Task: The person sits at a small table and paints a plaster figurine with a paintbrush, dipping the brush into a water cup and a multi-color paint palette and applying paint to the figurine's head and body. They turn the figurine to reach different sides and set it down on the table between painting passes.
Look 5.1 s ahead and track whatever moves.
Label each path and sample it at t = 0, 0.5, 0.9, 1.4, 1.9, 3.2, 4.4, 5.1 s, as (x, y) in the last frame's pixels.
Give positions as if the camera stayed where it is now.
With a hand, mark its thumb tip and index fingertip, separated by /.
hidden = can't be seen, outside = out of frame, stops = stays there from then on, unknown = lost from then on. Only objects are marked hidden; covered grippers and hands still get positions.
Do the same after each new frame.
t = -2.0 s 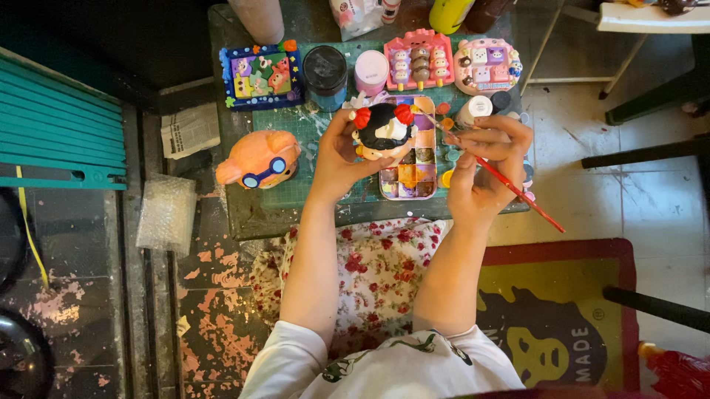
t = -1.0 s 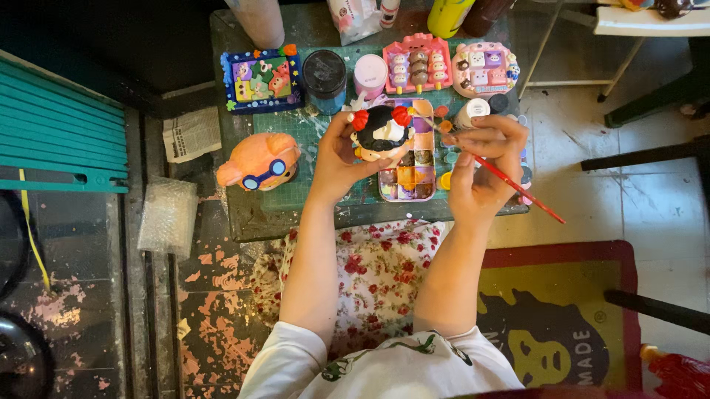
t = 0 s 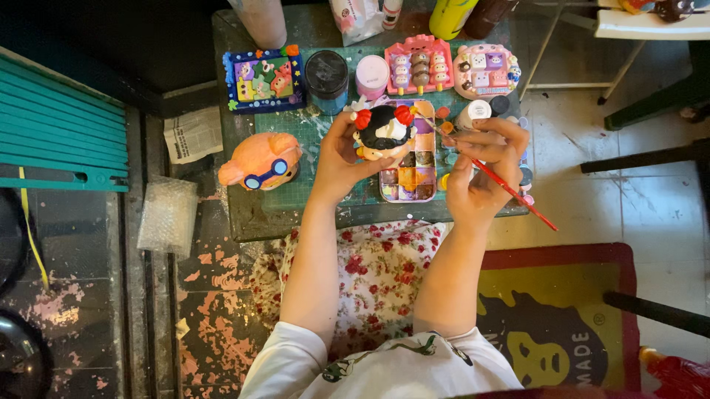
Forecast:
left hand: (390, 161)/(371, 120) (390, 161)/(369, 119) (390, 161)/(369, 119) (389, 161)/(368, 119) (390, 161)/(368, 120) (373, 150)/(365, 122) (364, 134)/(365, 138) (364, 134)/(365, 137)

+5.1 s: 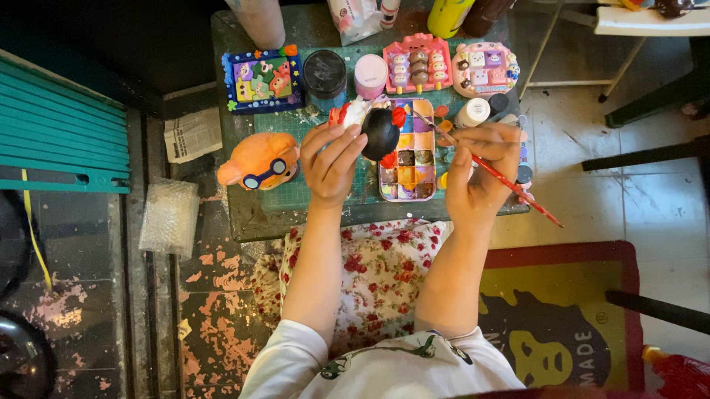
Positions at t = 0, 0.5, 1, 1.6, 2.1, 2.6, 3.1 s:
red-handled paintbrush: (488, 168) (483, 168) (481, 165) (478, 165) (474, 167) stops
left hand: (363, 133)/(364, 136) (362, 132)/(363, 135) (360, 128)/(361, 132) (365, 144)/(356, 116) stops

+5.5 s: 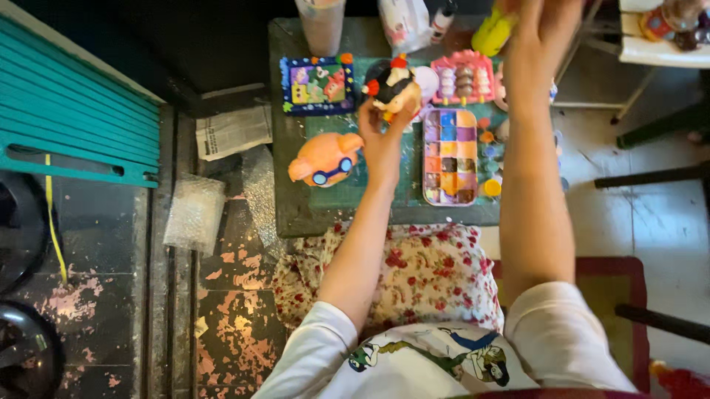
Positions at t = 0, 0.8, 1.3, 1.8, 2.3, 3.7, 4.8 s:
black-haired plaster figurine with red buns: (393, 89) (389, 89) (390, 90) (393, 91) (394, 91) (425, 124) (426, 124)
red-handled paintbrush: hidden (438, 127) (450, 128) (437, 132) (437, 135) (516, 198) (525, 197)
left hand: (409, 110)/(385, 98) (403, 109)/(378, 91) (404, 109)/(379, 90) (406, 111)/(382, 92) (408, 113)/(386, 93) (430, 151)/(419, 116) (429, 151)/(411, 117)
right hand: (543, 10)/(551, 5) (431, 123)/(434, 130) (447, 121)/(449, 127) (430, 130)/(429, 127) (433, 135)/(431, 130) (504, 192)/(510, 194) (515, 185)/(526, 185)

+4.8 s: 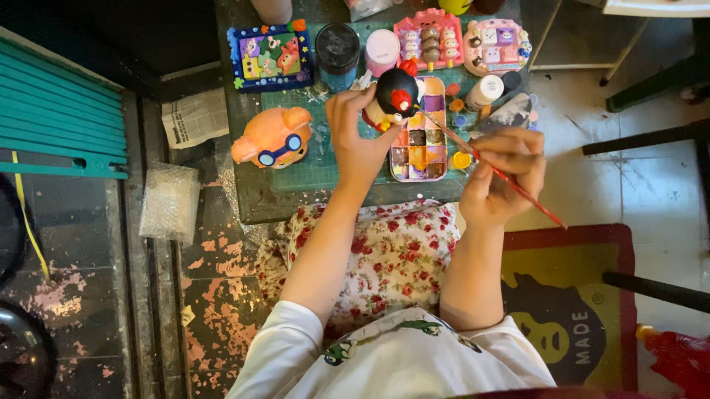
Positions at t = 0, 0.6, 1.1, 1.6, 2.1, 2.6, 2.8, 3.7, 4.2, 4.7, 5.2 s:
red-handled paintbrush: (491, 167) (476, 172) (474, 172) (478, 173) (476, 170) (474, 171) (476, 170) (477, 170) (477, 168) (474, 169) (496, 177)
left hand: (399, 124)/(374, 88) (391, 119)/(369, 90) (390, 118)/(368, 90) (391, 119)/(369, 91) (390, 119)/(368, 90) (392, 120)/(368, 91) (391, 120)/(368, 91) (391, 120)/(367, 91) (390, 121)/(368, 90) (390, 118)/(367, 91) (371, 115)/(382, 96)
right hand: (479, 155)/(492, 154) (466, 159)/(478, 163) (463, 161)/(476, 160) (462, 161)/(476, 160) (464, 160)/(476, 160) (464, 159)/(474, 160) (464, 160)/(475, 161) (465, 159)/(477, 159) (466, 159)/(477, 158) (465, 160)/(478, 160) (480, 159)/(496, 162)

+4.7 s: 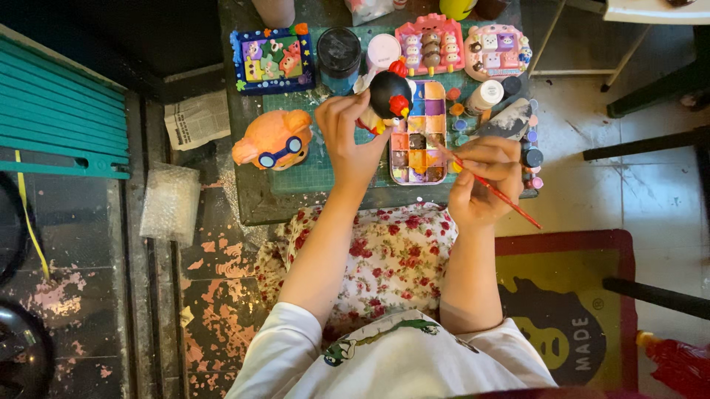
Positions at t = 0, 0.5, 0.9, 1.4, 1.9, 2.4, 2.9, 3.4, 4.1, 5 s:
black-haired plaster figurine with red buns: (386, 98) (387, 95) (387, 95) (387, 95) (400, 101) (410, 106) (411, 107) (410, 107) (411, 106) (404, 108)
red-handled paintbrush: (474, 173) (495, 181) (481, 175) (483, 178) (493, 166) (456, 157) (451, 156) (453, 156) (460, 159) (508, 158)
left hand: (391, 122)/(368, 94) (372, 118)/(383, 99) (370, 117)/(383, 99) (369, 120)/(381, 98) (406, 125)/(382, 98) (414, 135)/(393, 103) (414, 135)/(393, 104) (413, 134)/(393, 104) (413, 134)/(393, 103) (406, 137)/(385, 100)
right hand: (465, 164)/(478, 164) (480, 163)/(495, 167) (470, 161)/(481, 164) (470, 161)/(480, 166) (487, 160)/(499, 160) (450, 148)/(460, 150) (443, 147)/(452, 150) (445, 147)/(454, 150) (455, 149)/(464, 152) (504, 152)/(512, 154)

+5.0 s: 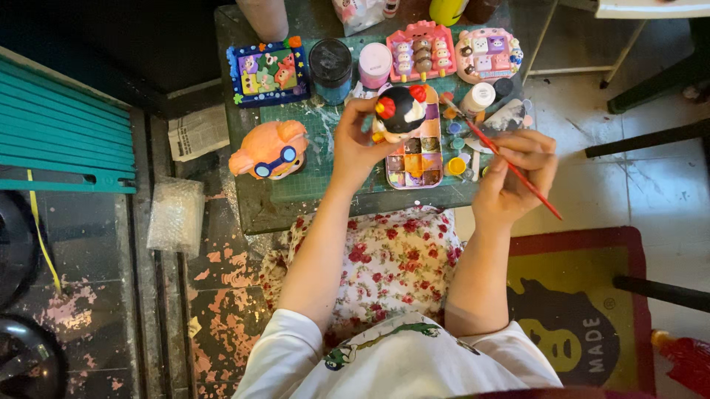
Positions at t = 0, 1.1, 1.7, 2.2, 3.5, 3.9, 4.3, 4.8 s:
black-haired plaster figurine with red buns: (399, 113) (402, 127) (400, 128) (399, 127) (393, 118) (391, 115) stops
red-handled paintbrush: (503, 158) (508, 164) (503, 163) (501, 163) (500, 160) (502, 157) (493, 155) (488, 157)
left hand: (402, 142)/(380, 106) (396, 136)/(395, 138) (394, 136)/(394, 139) (392, 134)/(394, 137) (398, 145)/(374, 109) stops
right hand: (498, 153)/(507, 154) (504, 159)/(512, 162) (498, 158)/(508, 159) (498, 157)/(507, 158) (492, 151)/(505, 157) (498, 152)/(509, 156) (488, 149)/(498, 152) (482, 149)/(494, 151)

